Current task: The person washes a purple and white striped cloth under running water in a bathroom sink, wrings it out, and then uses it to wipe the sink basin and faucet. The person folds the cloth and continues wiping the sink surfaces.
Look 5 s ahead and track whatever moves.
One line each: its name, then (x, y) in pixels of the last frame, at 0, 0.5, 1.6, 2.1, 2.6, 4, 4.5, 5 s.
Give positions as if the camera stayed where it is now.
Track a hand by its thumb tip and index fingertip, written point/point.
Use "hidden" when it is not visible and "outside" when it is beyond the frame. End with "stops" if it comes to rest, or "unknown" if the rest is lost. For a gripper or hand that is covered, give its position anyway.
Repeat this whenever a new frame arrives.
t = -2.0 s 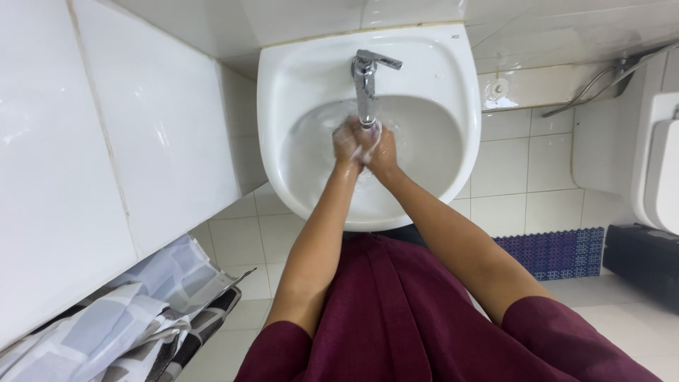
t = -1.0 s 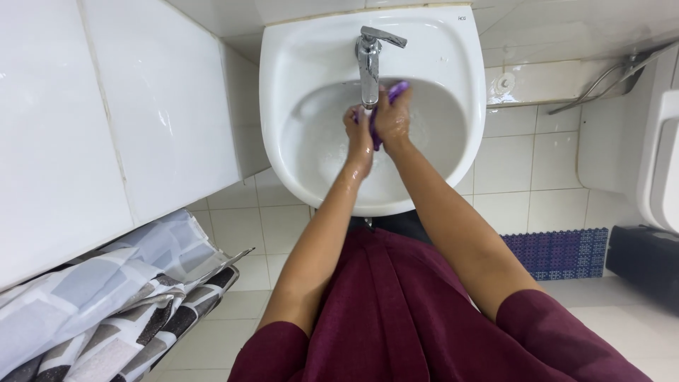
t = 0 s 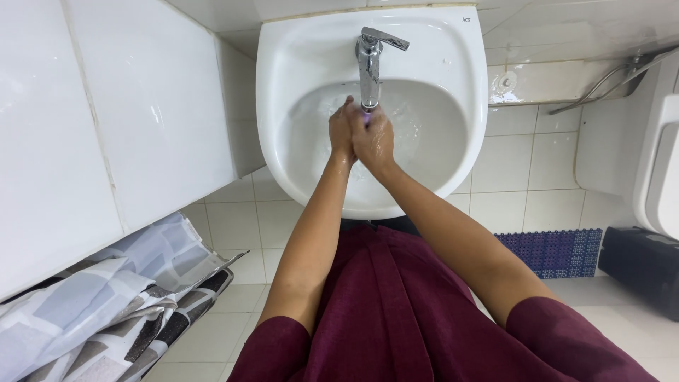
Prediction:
purple and white striped cloth: (367, 118) (380, 110) (372, 113) (377, 121) (367, 126) (360, 122) (374, 115) (361, 125)
left hand: (354, 105)/(366, 107) (363, 111)/(370, 103) (352, 109)/(352, 101) (363, 108)/(368, 103) (356, 102)/(360, 99) (351, 94)/(359, 104) (357, 105)/(368, 111) (351, 107)/(359, 109)
right hand: (356, 111)/(361, 113) (373, 108)/(370, 109) (362, 105)/(377, 94) (372, 101)/(376, 102) (379, 111)/(378, 104) (372, 112)/(374, 111) (370, 114)/(372, 115) (371, 107)/(374, 102)

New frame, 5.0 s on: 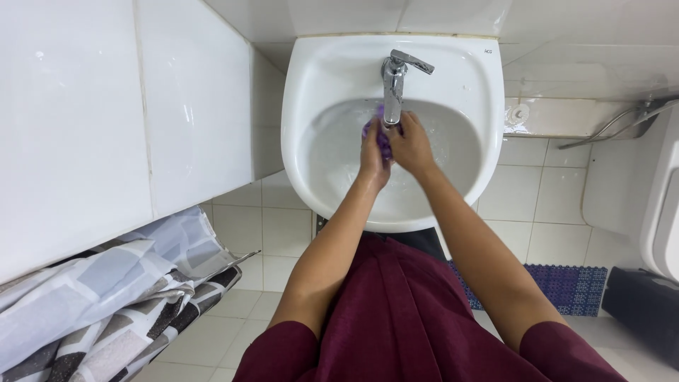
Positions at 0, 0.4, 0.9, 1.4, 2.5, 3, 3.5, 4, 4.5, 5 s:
purple and white striped cloth: (382, 138) (392, 141) (388, 146) (401, 165) (384, 168) (385, 171) (332, 186) (319, 184) (330, 176) (277, 158)
chrome faucet lever: (412, 60) (409, 65) (392, 88) stops
left hand: (374, 119)/(380, 122) (375, 123)/(392, 120) (371, 124)/(380, 121) (385, 160)/(365, 138) (381, 172)/(385, 177) (400, 189)/(398, 173) (331, 174)/(327, 161) (325, 170)/(311, 162) (327, 168)/(320, 145) (261, 156)/(258, 122)
right hand: (394, 122)/(398, 117) (415, 71)/(413, 62) (411, 120)/(408, 114) (397, 137)/(399, 146) (401, 147)/(391, 154) (380, 148)/(385, 160) (369, 176)/(368, 152) (390, 167)/(381, 146) (376, 184)/(364, 155) (445, 132)/(435, 136)

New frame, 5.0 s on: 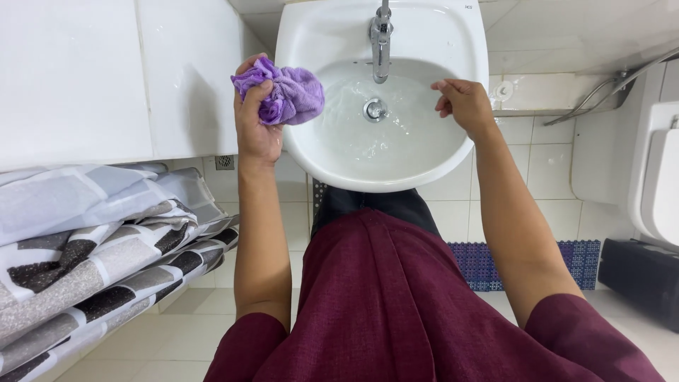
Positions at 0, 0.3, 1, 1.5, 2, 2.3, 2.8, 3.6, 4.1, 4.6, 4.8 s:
purple and white striped cloth: (281, 93) (304, 97) (373, 98) (410, 91) (394, 90) (405, 52) (399, 55) (359, 98) (339, 125) (458, 143) (544, 151)
left hand: (266, 87)/(262, 59) (288, 103)/(287, 50) (337, 78)/(364, 66) (386, 117)/(388, 100) (302, 81)/(323, 88) (288, 32)/(291, 37) (296, 34)/(293, 23) (360, 114)/(357, 97) (321, 104)/(327, 95) (378, 117)/(376, 102) (343, 102)/(340, 88)
right hand: (438, 83)/(429, 91) (405, 96)/(413, 74) (364, 133)/(387, 74) (416, 90)/(402, 78) (498, 60)/(476, 63) outside/(533, 17) (526, 22)/(528, 22) (376, 108)/(361, 101) (349, 126)/(340, 112) (490, 130)/(468, 127) (565, 152)/(554, 138)

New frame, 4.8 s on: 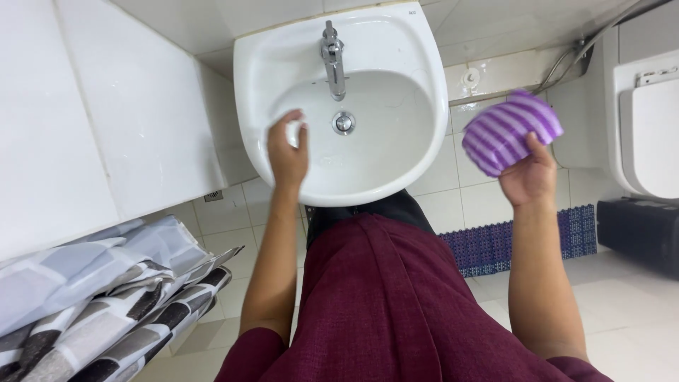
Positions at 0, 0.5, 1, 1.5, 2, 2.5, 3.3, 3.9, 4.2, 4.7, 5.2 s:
purple and white striped cloth: (509, 133) (477, 121) (467, 146) (464, 152) (469, 157) (476, 125) (375, 29) (402, 41) (436, 97) (364, 173) (390, 37)
left hand: (304, 124)/(298, 112) (342, 92)/(326, 71) (368, 161)/(354, 131) (371, 152)/(371, 145) (351, 118)/(351, 113) (318, 125)/(322, 122) (330, 141)/(333, 140) (359, 154)/(360, 152) (383, 157)/(385, 155) (344, 136)/(349, 135) (322, 161)/(318, 155)
right hand: (528, 132)/(517, 118) (489, 120)/(477, 107) (479, 144)/(472, 131) (474, 151)/(469, 136) (481, 156)/(476, 140) (492, 124)/(484, 109) (377, 42)/(372, 25) (386, 53)/(389, 28) (422, 116)/(428, 90) (374, 160)/(373, 167) (365, 58)/(364, 30)

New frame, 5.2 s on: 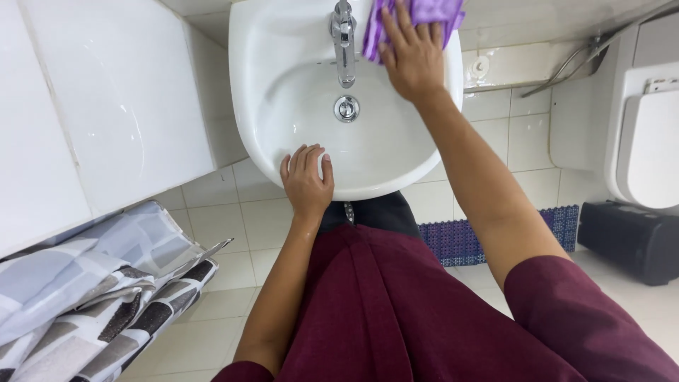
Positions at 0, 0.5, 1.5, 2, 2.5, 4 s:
purple and white striped cloth: (412, 23) (435, 60) (495, 172) (463, 125) (371, 125) (441, 117)
left hand: (324, 155)/(321, 149) (323, 161)/(320, 158) (339, 120)/(335, 127) (324, 115)/(314, 98) (301, 138)/(301, 121) (337, 127)/(337, 103)
right hand: (381, 45)/(383, 12) (436, 93)/(423, 61) (532, 169)/(504, 151) (469, 126)/(458, 117) (359, 147)/(359, 115) (458, 108)/(452, 109)

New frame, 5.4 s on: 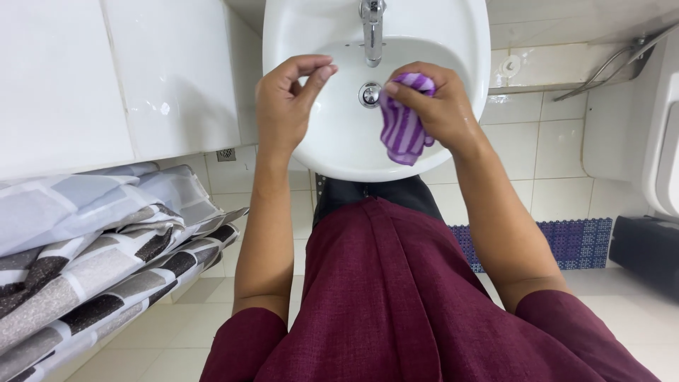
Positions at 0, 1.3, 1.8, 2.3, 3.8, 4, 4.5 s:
purple and white striped cloth: (407, 119) (632, 207) (600, 213) (556, 41) (430, 55) stops
left hand: (333, 71)/(334, 66) (584, 107)/(573, 100) (544, 90)/(608, 65) (426, 114)/(429, 100) (381, 109)/(383, 91) (483, 137)/(490, 117) (454, 128)/(454, 104)
right hand: (388, 88)/(387, 87) (660, 180)/outside (620, 191)/(635, 183) (535, 86)/(548, 50) (583, 160)/(614, 156) (621, 171)/(602, 184) (528, 121)/(546, 103)

